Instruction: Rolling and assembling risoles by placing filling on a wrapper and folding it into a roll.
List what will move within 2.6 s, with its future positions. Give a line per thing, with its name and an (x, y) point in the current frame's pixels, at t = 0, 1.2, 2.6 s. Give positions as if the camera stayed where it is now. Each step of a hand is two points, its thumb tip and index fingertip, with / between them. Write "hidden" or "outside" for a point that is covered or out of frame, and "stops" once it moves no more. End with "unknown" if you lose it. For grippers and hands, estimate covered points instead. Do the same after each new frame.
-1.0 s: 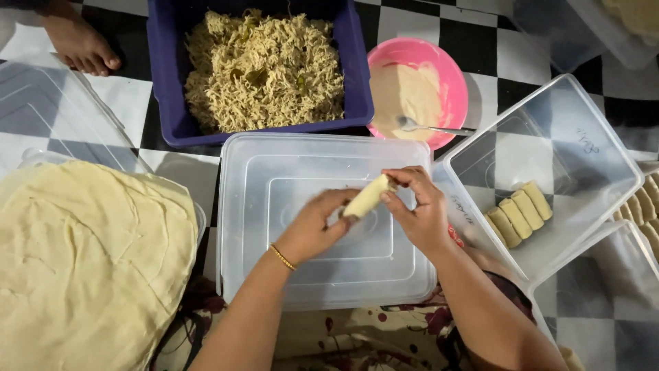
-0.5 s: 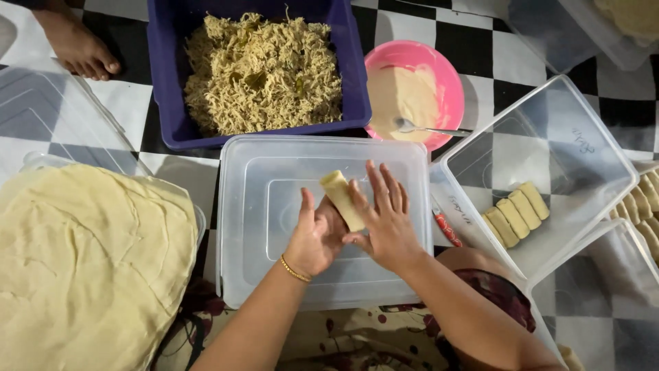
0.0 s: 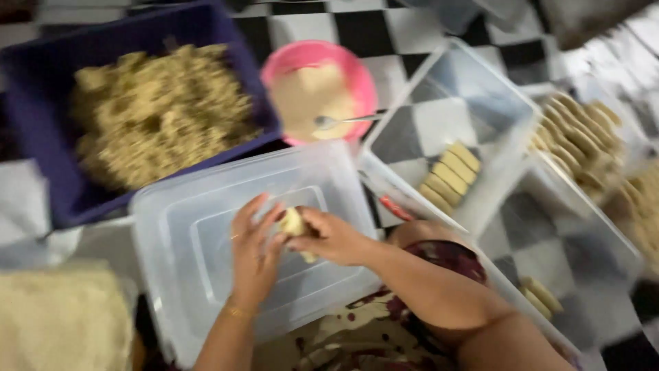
pale yellow rolled risole: (297, 229) hidden (496, 190)
left hand: (284, 235)/(276, 205) (274, 255)/(272, 243) (188, 315)/(143, 303)
right hand: (297, 242)/(285, 216) (443, 166)/(450, 143) (352, 228)/(359, 206)

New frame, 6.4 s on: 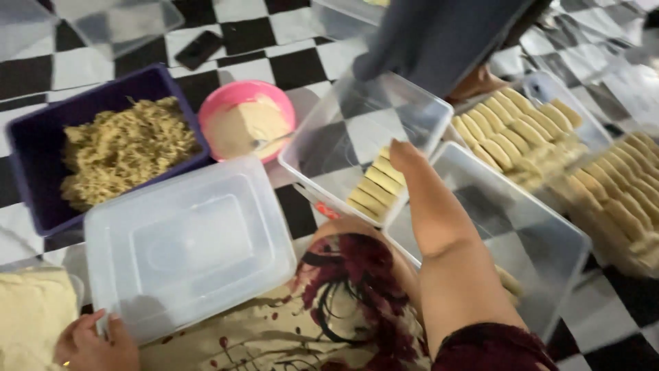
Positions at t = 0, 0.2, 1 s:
pale yellow rolled risole: (388, 156) (388, 160) (343, 157)
right hand: (399, 154)/(400, 149) (393, 166)/(395, 155) (347, 159)/(335, 147)

